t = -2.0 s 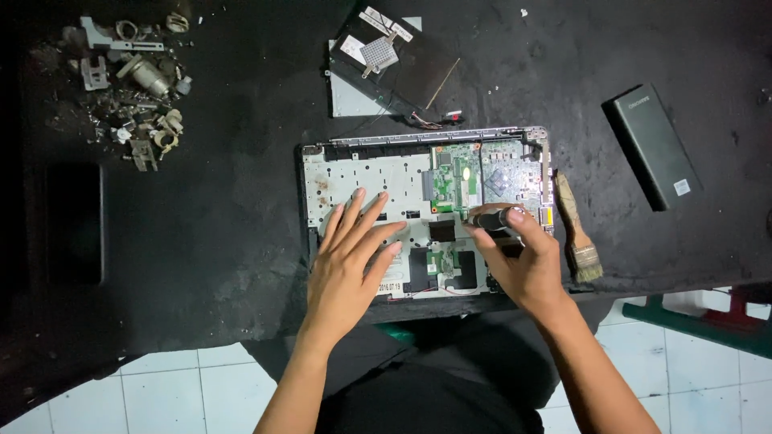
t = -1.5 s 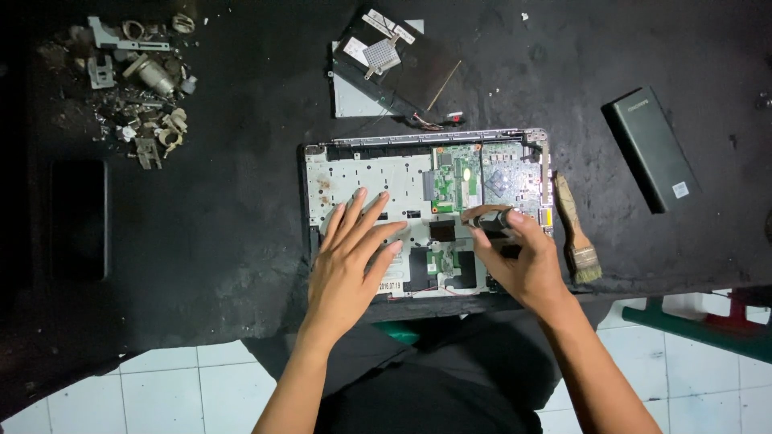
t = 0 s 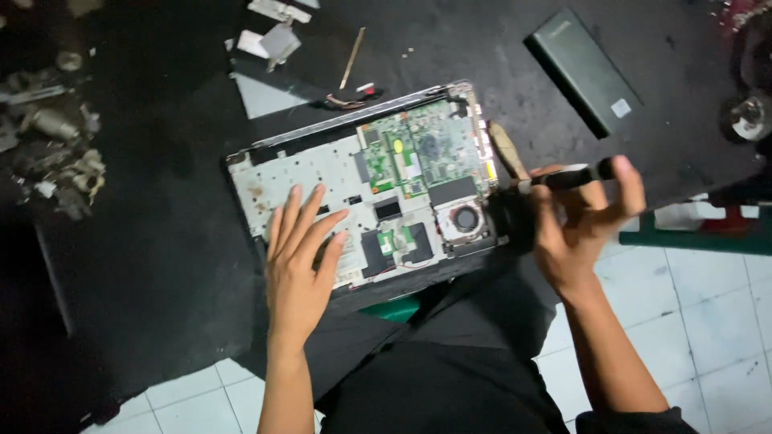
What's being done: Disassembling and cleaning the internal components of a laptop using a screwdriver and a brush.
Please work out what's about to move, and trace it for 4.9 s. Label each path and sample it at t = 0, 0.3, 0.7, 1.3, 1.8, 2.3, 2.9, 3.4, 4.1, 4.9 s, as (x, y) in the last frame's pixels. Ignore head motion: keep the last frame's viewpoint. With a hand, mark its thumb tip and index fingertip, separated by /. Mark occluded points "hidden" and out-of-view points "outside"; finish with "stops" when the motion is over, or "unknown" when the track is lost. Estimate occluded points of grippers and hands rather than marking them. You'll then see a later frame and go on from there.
black and white screwdriver: (561, 178) (553, 183) (555, 183) (542, 190) (538, 192) (542, 195) (547, 194) (540, 199) (567, 195) (571, 235)
left hand: (343, 238)/(350, 213) (347, 235)/(351, 214) (347, 235)/(351, 214) (346, 233)/(350, 213) (347, 234)/(349, 214) (346, 236)/(349, 214) (346, 236)/(348, 214) (322, 235)/(330, 214) (311, 240)/(323, 224) (452, 250)/(458, 251)
right hand: (541, 187)/(610, 167) (523, 191)/(600, 165) (528, 189)/(605, 161) (519, 200)/(574, 179) (514, 200)/(573, 184) (511, 199)/(577, 190) (511, 201)/(584, 183) (502, 201)/(575, 190) (529, 198)/(604, 191) (529, 237)/(644, 216)

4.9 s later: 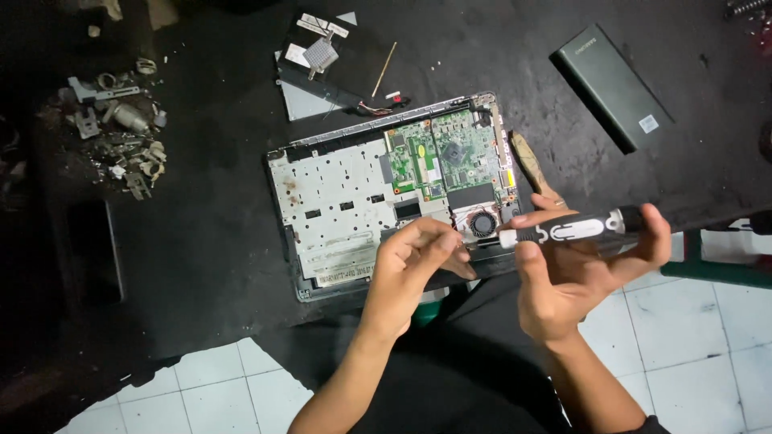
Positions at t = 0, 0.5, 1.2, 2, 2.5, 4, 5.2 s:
black and white screwdriver: (567, 229) (588, 214) (575, 236) (367, 274) (339, 293) (346, 295) (376, 278)
left hand: (456, 240)/(463, 243) (451, 199)/(457, 195) (429, 59)/(421, 59) (350, 243)/(346, 215) (347, 243)/(347, 215) (348, 242)/(346, 217) (342, 245)/(346, 223)
right hand: (529, 231)/(634, 212) (554, 215)/(663, 206) (547, 237)/(632, 227) (365, 279)/(372, 267) (341, 305)/(319, 298) (346, 303)/(341, 299) (371, 286)/(380, 272)

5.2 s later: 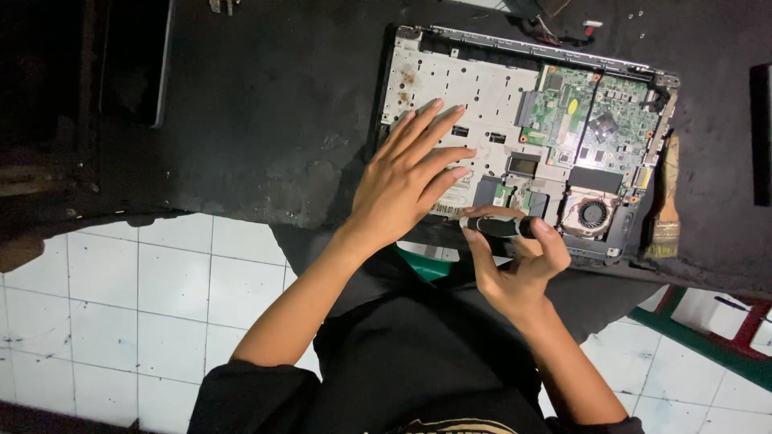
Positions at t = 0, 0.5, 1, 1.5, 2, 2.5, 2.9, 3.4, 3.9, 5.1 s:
black and white screwdriver: (498, 225) (497, 222) (475, 234) (481, 235) (586, 212) (698, 238) (740, 285) (726, 297) (748, 204) (726, 186)
black angled speaker with long thin arms: hidden hidden hidden hidden hidden (370, 201) (370, 201) (370, 201) (370, 201) (404, 193)
left hand: (464, 173)/(475, 151) (464, 171)/(472, 151) (461, 171)/(473, 152) (461, 169)/(470, 150) (459, 157)/(476, 139) (600, 224)/(596, 222) (701, 31)/(699, 27) outside (391, 142)/(357, 151) (413, 126)/(394, 168)
right hand: (472, 229)/(529, 223) (476, 228)/(527, 222) (449, 235)/(493, 240) (454, 234)/(510, 244) (549, 213)/(670, 206) (640, 229)/outside (676, 266)/outside (675, 285)/outside (743, 217)/(710, 232) (613, 235)/(648, 236)

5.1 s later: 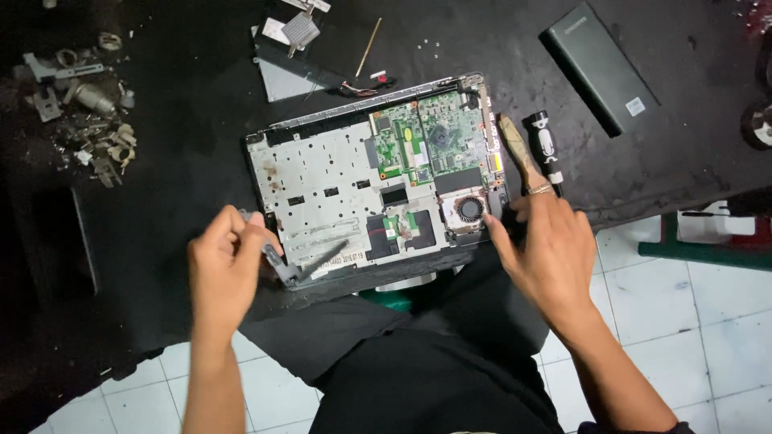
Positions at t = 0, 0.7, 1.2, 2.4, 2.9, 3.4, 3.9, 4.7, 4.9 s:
black angled speaker with long thin arms: (289, 268) (354, 235) (357, 210) stops
left hand: (257, 220)/(255, 259) (340, 191)/(342, 175) (457, 224)/(465, 202) (506, 237)/(491, 193) (506, 237)/(488, 191) (510, 237)/(486, 193) (497, 237)/(484, 191) (509, 248)/(490, 192) (506, 244)/(489, 192)
right hand: (488, 221)/(516, 210) (493, 219)/(520, 210) (500, 206)/(501, 189) (506, 208)/(500, 182) (505, 210)/(499, 183) (502, 212)/(504, 192) (501, 208)/(501, 187) stops

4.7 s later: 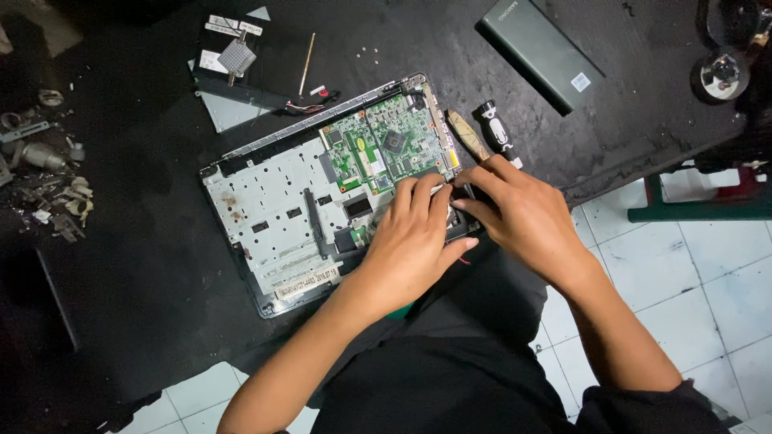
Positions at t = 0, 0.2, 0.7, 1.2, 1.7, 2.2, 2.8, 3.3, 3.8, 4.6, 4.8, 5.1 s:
wooden-handled paintbrush: (468, 137) (468, 137) (468, 137) (468, 137) (468, 137) (468, 137) (468, 137) (468, 137) (468, 137) (467, 166) (439, 206) (360, 250)
black angled speaker with long thin arms: (317, 229) (317, 229) (317, 229) (317, 229) (317, 229) (317, 229) (317, 229) (317, 229) (317, 232) (340, 249) (333, 244) (327, 251)
black L-shaped speaker with wide block: (464, 210) (465, 209) (465, 209) (465, 211) (466, 209) (469, 206) (466, 209) (472, 207) (433, 152) (424, 165) stops
left hand: (472, 245)/(446, 191) (468, 241)/(445, 191) (471, 244)/(446, 192) (471, 242)/(447, 192) (461, 235)/(445, 194) (453, 222)/(445, 192) (453, 229)/(447, 195) (407, 225)/(414, 195) (325, 226)/(299, 223) (302, 243)/(293, 231) (300, 243)/(290, 247) (298, 245)/(288, 238)
right hand: (464, 205)/(458, 182) (463, 205)/(458, 182) (462, 204)/(457, 181) (463, 206)/(458, 185) (463, 204)/(459, 185) (466, 207)/(459, 179) (454, 216)/(470, 195) (469, 213)/(497, 193) (427, 159)/(436, 129) (477, 164)/(496, 163) (471, 200)/(475, 184) (393, 237)/(395, 236)

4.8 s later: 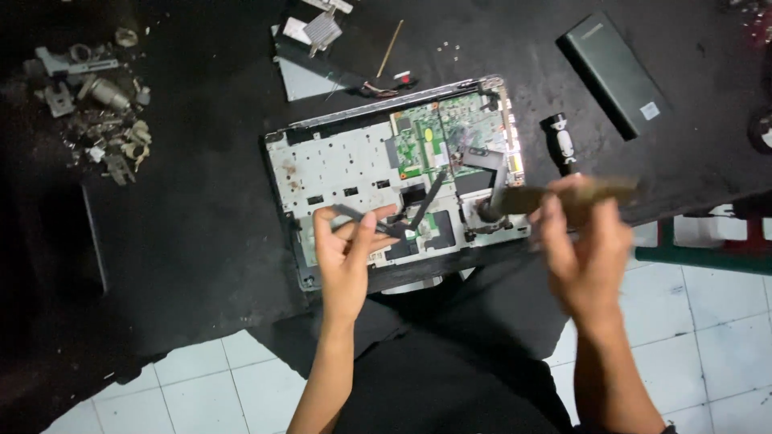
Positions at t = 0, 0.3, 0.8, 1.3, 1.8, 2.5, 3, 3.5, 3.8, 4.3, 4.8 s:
wooden-handled paintbrush: (557, 197) (456, 230) (425, 262) (394, 263) (373, 230) (438, 230) (438, 216) (622, 162) (524, 170) (537, 181) (536, 298)
black angled speaker with long thin arms: (401, 225) (390, 232) (389, 231) (400, 229) (376, 226) (390, 245) (399, 251) (381, 233) (360, 234) (356, 232) (342, 206)
black L-shaped speaker with wide block: (491, 165) (491, 165) (491, 165) (491, 165) (491, 165) (491, 165) (491, 165) (491, 165) (483, 161) (489, 175) (482, 216)
left hand: (370, 219)/(357, 222) (364, 221)/(352, 213) (352, 218)/(352, 215) (353, 217)/(355, 213) (387, 239)/(352, 189) (395, 242)/(393, 256) (402, 250)/(402, 259) (372, 241)/(360, 243) (343, 233)/(335, 236) (343, 224)/(331, 201) (372, 231)/(395, 237)
right hand: (547, 203)/(552, 189) (453, 229)/(456, 228) (426, 268)/(427, 255) (406, 258)/(401, 249) (398, 214)/(398, 198) (444, 222)/(444, 220) (437, 209)/(440, 214) (598, 154)/(597, 148) (517, 176)/(510, 150) (500, 187)/(510, 171) (500, 235)/(492, 239)

